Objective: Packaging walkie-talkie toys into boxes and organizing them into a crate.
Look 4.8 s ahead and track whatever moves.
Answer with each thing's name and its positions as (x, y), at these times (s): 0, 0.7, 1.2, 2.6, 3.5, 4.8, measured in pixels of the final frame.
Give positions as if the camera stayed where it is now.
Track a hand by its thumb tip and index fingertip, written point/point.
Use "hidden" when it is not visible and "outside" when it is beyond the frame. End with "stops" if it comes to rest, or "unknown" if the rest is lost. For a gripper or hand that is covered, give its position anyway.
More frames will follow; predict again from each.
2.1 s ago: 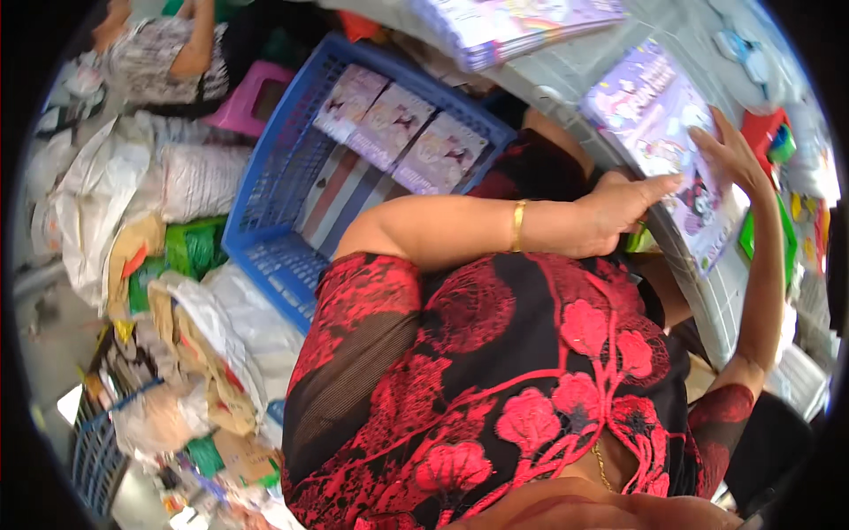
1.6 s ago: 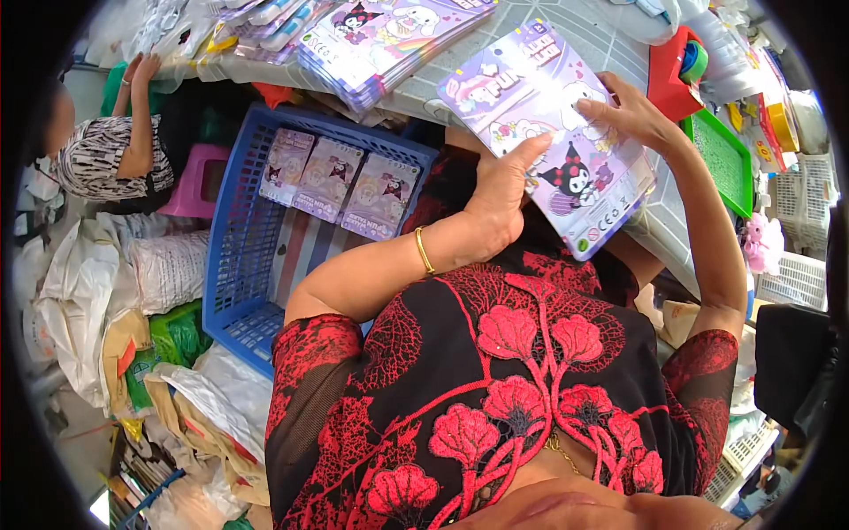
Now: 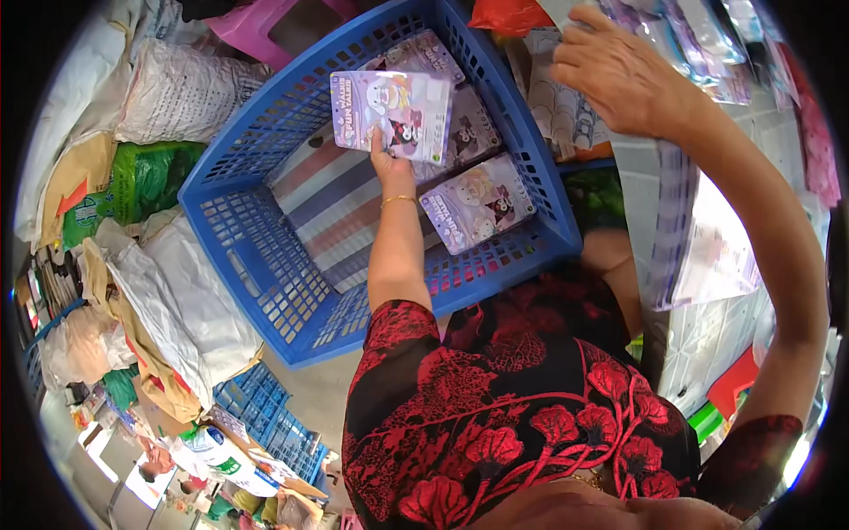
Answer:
pair of purple walkie-talkie packs: (391, 114) (394, 76) (384, 84) (391, 79) stops
left hand: (375, 126)/(380, 118) (382, 95)/(394, 86) (372, 117)/(378, 122) (365, 107)/(365, 118) (347, 120)/(346, 128) (370, 92)/(363, 97)
right hand: (590, 94)/(579, 84) (591, 82)/(561, 70) (595, 82)/(566, 72) stops

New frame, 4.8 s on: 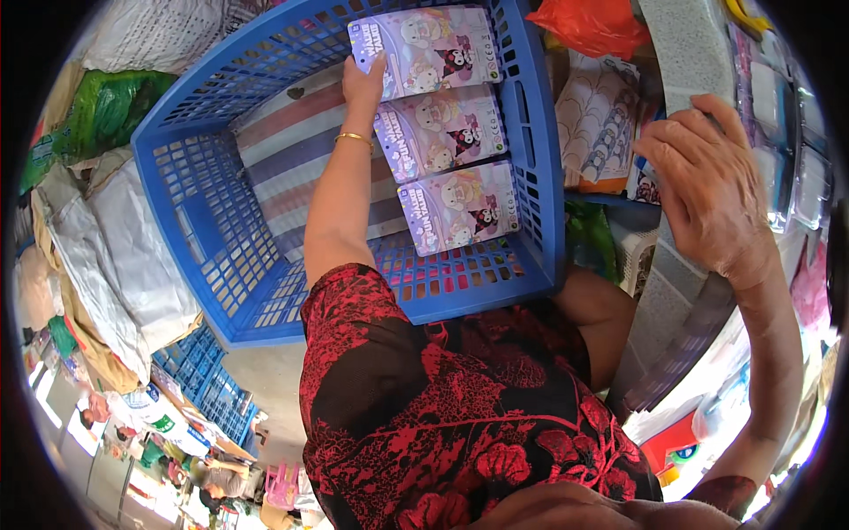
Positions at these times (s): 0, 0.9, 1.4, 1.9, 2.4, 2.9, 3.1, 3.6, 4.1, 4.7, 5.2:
pair of purple walkie-talkie packs: (424, 52) (422, 62) (417, 60) (435, 41) (432, 59) (426, 51) (418, 51) (409, 27) stops
left hand: (376, 54)/(365, 58) (368, 82)/(367, 83) (340, 71)/(342, 66) (371, 60)/(340, 65) (341, 98)/(344, 99) (357, 65)/(376, 70) (357, 70)/(336, 83) (376, 149)/(341, 146) (405, 142)/(376, 129) (596, 140)/(600, 111) (778, 125)/(760, 125)
right hand: (675, 173)/(654, 146) (673, 169)/(656, 149) (676, 169)/(647, 142) (676, 172)/(647, 142) (672, 172)/(644, 140) (666, 167)/(642, 137) (660, 175)/(632, 137) (618, 118)/(617, 108) (675, 125)/(676, 110) unknown

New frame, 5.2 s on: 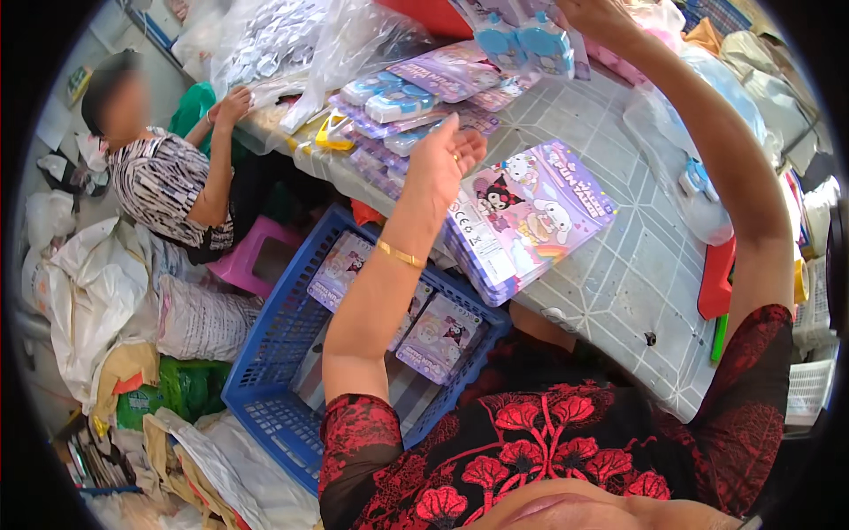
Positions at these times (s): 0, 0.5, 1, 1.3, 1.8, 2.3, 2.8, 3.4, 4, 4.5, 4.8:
purple walkie-talkie blister pack: (524, 29) (643, 81) (731, 160) (753, 217) (747, 283) (677, 299) (646, 281) (619, 326) (567, 336) (408, 400) (400, 396)
purple walkie-talkie blister pack: (451, 70) (481, 68) (667, 104) (724, 291) (668, 309) (648, 336) (648, 336) hidden hidden (434, 346) (427, 357)
left hand: (447, 117)/(460, 125) (456, 76)/(467, 96) (634, 54)/(612, 72) (701, 322)/(699, 324) (665, 357)/(669, 334) (578, 294)/(574, 270) (604, 345)/(599, 338) (603, 341)/(604, 327) (517, 336)/(529, 325) (355, 396)/(358, 365) (370, 398)/(370, 384)
right hand: outside/(556, 1) (677, 75)/(677, 66) (768, 123)/(767, 126) (799, 163)/(794, 170) (779, 256)/(781, 259) (637, 317)/(643, 297) (659, 249)/(655, 226) (628, 282)/(635, 256) (619, 290)/(616, 241) (450, 273)/(449, 254) (429, 241)/(426, 231)

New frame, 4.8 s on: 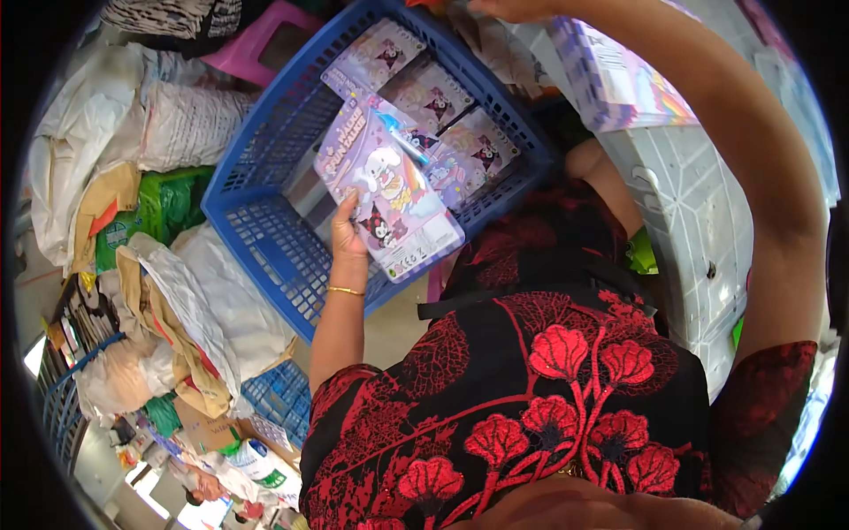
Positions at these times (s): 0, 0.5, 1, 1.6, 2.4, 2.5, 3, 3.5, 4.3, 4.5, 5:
purple walkie-talkie blister pack: (387, 188) (381, 149) (402, 115) (394, 110) (407, 113) (399, 116) (404, 96) stops
purple walkie-talkie blister pack: (431, 156) (388, 153) (360, 153) (360, 146) hidden hidden hidden hidden hidden hidden hidden
left hand: (353, 197)/(358, 181) (378, 165)/(380, 157) (406, 132)/(415, 122) (381, 148)/(361, 172) (378, 129)/(373, 141) (374, 129)/(366, 143) (411, 179)/(405, 183) (389, 106)/(377, 99) outside outside outside
right hand: (473, 8)/(470, 0) (463, 24)/(459, 24) (457, 17)/(452, 19) (463, 14)/(454, 14) (462, 16)/(456, 17) (457, 16)/(451, 17) (440, 16)/(429, 16) outside unknown

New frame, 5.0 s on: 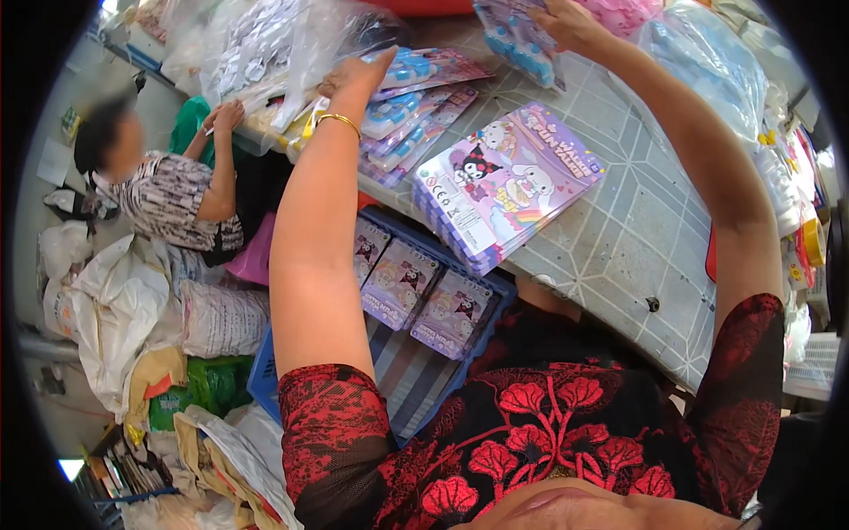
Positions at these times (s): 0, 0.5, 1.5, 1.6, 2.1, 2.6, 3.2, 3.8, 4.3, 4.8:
purple walkie-talkie blister pack: (520, 37) (515, 44) (575, 38) (620, 57) (679, 209) (650, 244) (461, 335) (428, 339) (469, 329) (471, 316)
purple walkie-talkie blister pack: (418, 69) (416, 76) (478, 69) (531, 93) (614, 231) (581, 281) (424, 348) hidden hidden hidden
left hand: (398, 52)/(348, 66) (373, 73)/(339, 76) (420, 34)/(419, 35) (478, 51)/(476, 52) (588, 202)/(579, 190) (581, 235)/(580, 220) (340, 310)/(355, 282) (393, 377)/(390, 363) (447, 368)/(438, 352) (424, 342)/(441, 326)
right hand: (533, 18)/(529, 18) (529, 30)/(531, 28) outside/(614, 12) (675, 22)/(673, 30) (683, 243)/(682, 214) (629, 287)/(633, 260) (512, 345)/(500, 331) (472, 255)/(477, 244) (540, 360)/(542, 344) (490, 298)/(485, 287)

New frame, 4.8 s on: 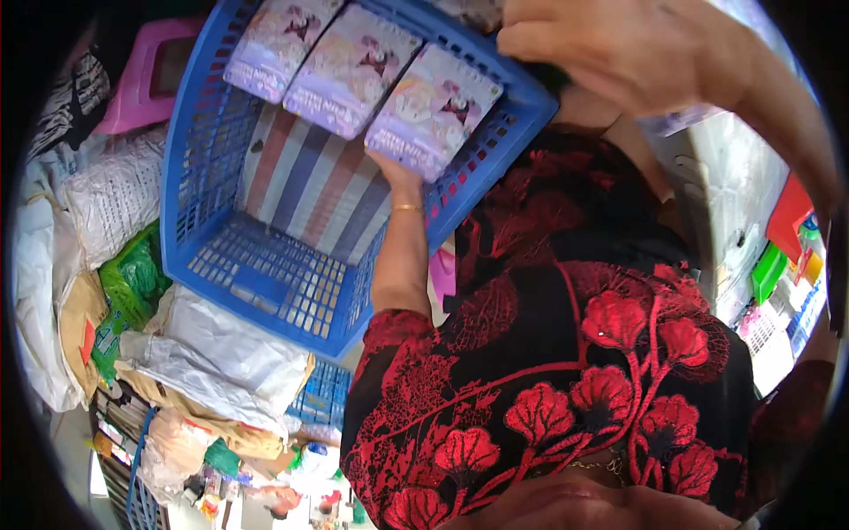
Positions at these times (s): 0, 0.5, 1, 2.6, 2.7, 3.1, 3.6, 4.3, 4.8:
purple walkie-talkie blister pack: (434, 111) (415, 128) stops
purple walkie-talkie blister pack: hidden hidden hidden hidden hidden hidden hidden outside (147, 28)
left hand: (361, 150)/(381, 127) (336, 171)/(343, 164) (337, 9)/outside unknown
right hand: (549, 77)/(533, 59) (616, 47)/(593, 17) unknown

